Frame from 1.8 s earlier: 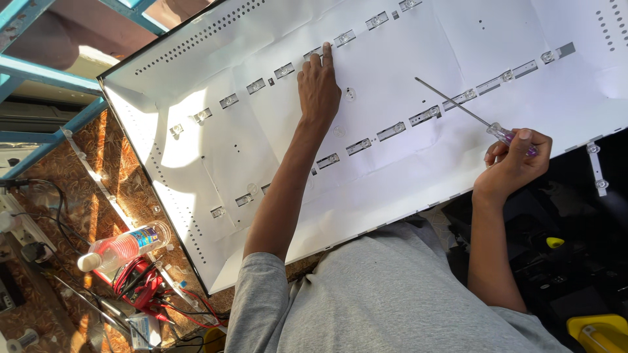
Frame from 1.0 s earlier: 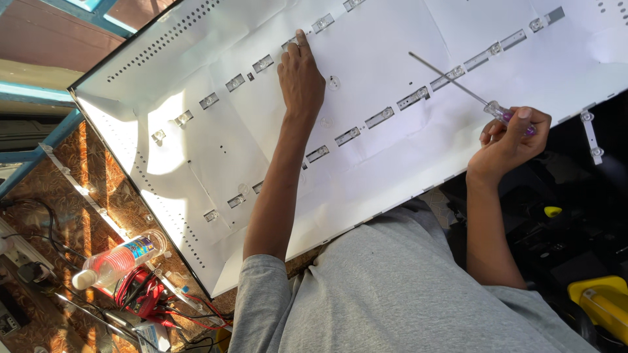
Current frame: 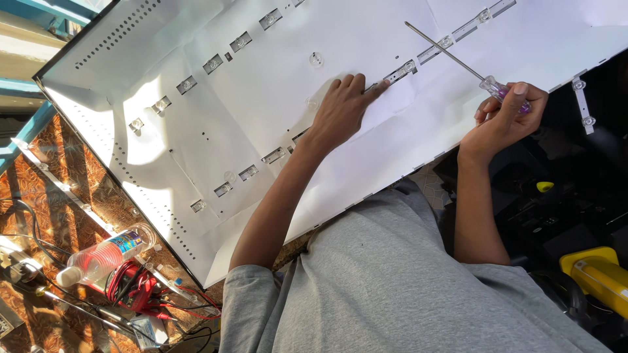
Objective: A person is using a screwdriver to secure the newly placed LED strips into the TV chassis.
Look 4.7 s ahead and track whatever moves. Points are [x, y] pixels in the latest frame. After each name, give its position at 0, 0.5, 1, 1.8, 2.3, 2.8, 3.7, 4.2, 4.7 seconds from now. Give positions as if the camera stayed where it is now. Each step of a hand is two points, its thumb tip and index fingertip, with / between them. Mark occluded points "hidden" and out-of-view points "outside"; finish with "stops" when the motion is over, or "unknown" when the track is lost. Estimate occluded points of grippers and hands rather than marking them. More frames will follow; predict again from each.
screwdriver with clear purple handle: [472, 71] [484, 65] [476, 62] [474, 50] [451, 13] [459, 25] [478, 53] [469, 65] [467, 64]
clear plastic support peg: [229, 176] [229, 176] [229, 176] [229, 176] [229, 176] [229, 176] [247, 175] [260, 166] [268, 168]
left hand: [364, 97]/[386, 83] [361, 110]/[384, 85] [353, 165]/[346, 138] [315, 158]/[303, 137] [308, 184]/[314, 167] [216, 200]/[207, 189] [244, 174]/[244, 174] [260, 170]/[256, 161] [270, 172]/[265, 163]
right hand: [524, 86]/[509, 95] [530, 87]/[515, 92] [525, 85]/[512, 93] [519, 96]/[507, 107] [522, 96]/[515, 102] unknown

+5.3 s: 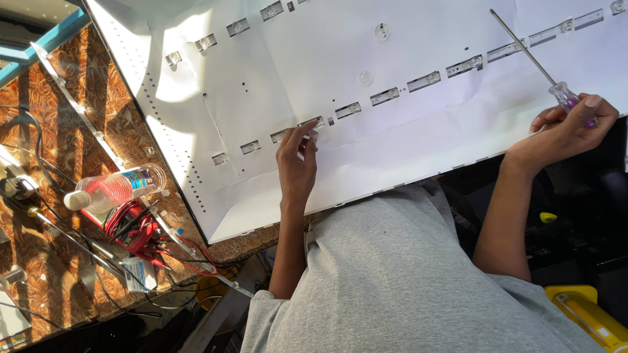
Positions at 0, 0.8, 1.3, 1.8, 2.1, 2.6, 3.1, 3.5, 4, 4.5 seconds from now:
screwdriver with clear purple handle: [545, 73] [541, 75] [572, 45] outside outside outside outside outside outside outside
clear plastic support peg: [311, 133] [330, 124] [505, 20] outside outside outside outside outside stops
left hand: [309, 142]/[318, 124] [338, 128]/[344, 110] [539, 11]/outside outside outside outside outside outside outside outside
right hand: [594, 100]/[578, 109] [599, 93]/[579, 97] [627, 83]/[608, 74] outside outside outside outside outside outside outside

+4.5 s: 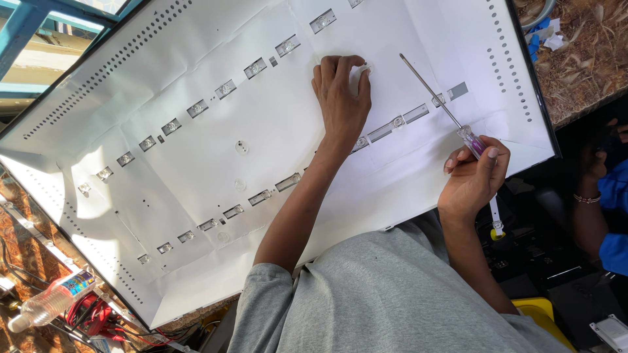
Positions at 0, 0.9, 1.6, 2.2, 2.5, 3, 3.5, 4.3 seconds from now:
screwdriver with clear purple handle: [446, 110] [443, 107] [442, 101] [441, 102] [440, 102] [438, 100] [414, 43] [372, 39]
clear plastic support peg: [363, 69] [363, 59] [354, 83] [356, 81] [362, 68] [371, 62] [362, 66] [368, 69]
left hand: [362, 73]/[364, 65] [359, 64]/[360, 61] [355, 90]/[358, 76] [352, 86]/[357, 80] [360, 70]/[363, 66] [370, 69]/[367, 60] [366, 69]/[360, 61] [367, 73]/[360, 68]
right hand: [495, 148]/[481, 143] [492, 145]/[479, 133] [488, 143]/[476, 129] [487, 143]/[475, 129] [487, 143]/[475, 129] [479, 141]/[470, 125] [399, 78]/[398, 70] [378, 68]/[369, 66]

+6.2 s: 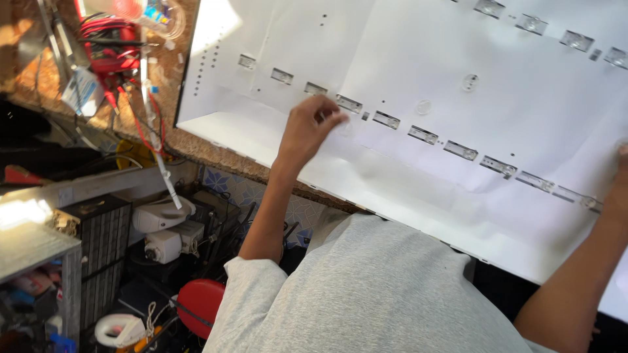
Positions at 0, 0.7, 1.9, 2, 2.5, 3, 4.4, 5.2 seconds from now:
screwdriver with clear purple handle: hidden [508, 140] [443, 182] stops
clear plastic support peg: [344, 127] [398, 145] [475, 183] [476, 184] [484, 188] [482, 202] [619, 143] [617, 143]
left hand: [346, 117]/[339, 115] [399, 152]/[392, 147] [474, 186]/[482, 167] [471, 184]/[479, 170] [482, 194]/[486, 180] [479, 206]/[478, 199] [495, 139]/[498, 141] [498, 140]/[501, 142]
right hand: [623, 149]/[619, 157] [508, 165]/[520, 147] [483, 184]/[484, 175] [488, 187]/[483, 176] [489, 194]/[494, 180] [486, 202]/[487, 190] outside outside

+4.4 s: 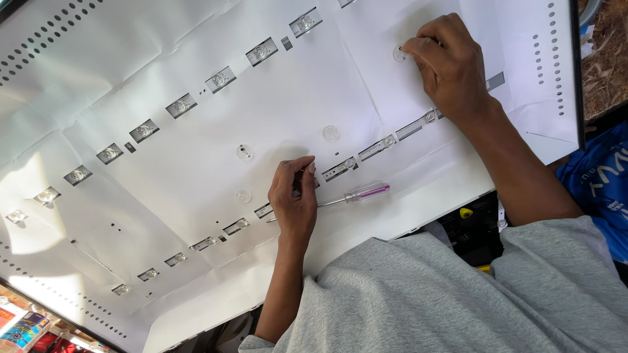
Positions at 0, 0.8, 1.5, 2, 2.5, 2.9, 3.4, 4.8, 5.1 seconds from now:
left hand: [308, 166]/[314, 162] [310, 167]/[315, 162] [311, 168]/[317, 163] [311, 168]/[317, 163] [310, 169]/[316, 164] [311, 170]/[316, 164] [298, 186]/[304, 180] [87, 251]/[77, 249] [65, 235]/[55, 235]
right hand: [416, 40]/[408, 47] [411, 44]/[408, 47] [423, 43]/[408, 51] [411, 43]/[408, 51] [416, 43]/[412, 51] [434, 48]/[411, 51] [418, 60]/[417, 47] [366, 214]/[367, 196] [372, 216]/[372, 198]

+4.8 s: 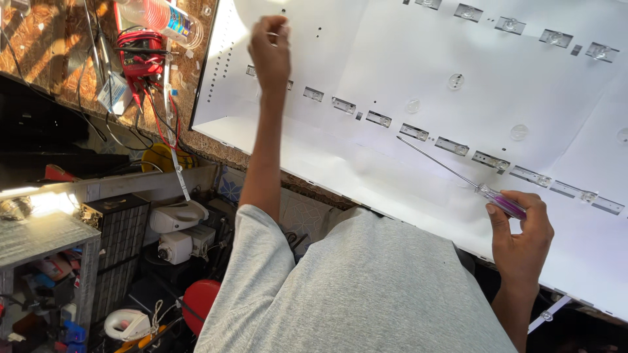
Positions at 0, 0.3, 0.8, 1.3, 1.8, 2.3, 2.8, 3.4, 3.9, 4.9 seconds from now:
screwdriver with clear purple handle: [465, 180] [468, 182] [469, 184] [509, 183] [532, 200] [534, 204] [539, 204] [537, 209] [541, 208] [573, 207]
small dark screw: [284, 11] hidden hidden hidden [470, 122] [475, 122] [488, 128] [477, 133] [484, 130] [524, 123]
left hand: [283, 29]/[285, 20] [282, 7]/outside outside [388, 32]/[389, 28] [476, 112]/[480, 122] [471, 108]/[476, 122] [487, 118]/[480, 128] [474, 119]/[477, 131] [480, 119]/[483, 130] [520, 107]/[526, 115]
right hand: [491, 204]/[505, 194] [493, 210]/[507, 199] [494, 211]/[507, 201] [529, 223]/[546, 210] [552, 243]/[567, 225] [557, 249]/[569, 234] [561, 249]/[573, 236] [558, 252]/[570, 243] [561, 253]/[573, 243] [594, 251]/[597, 244]

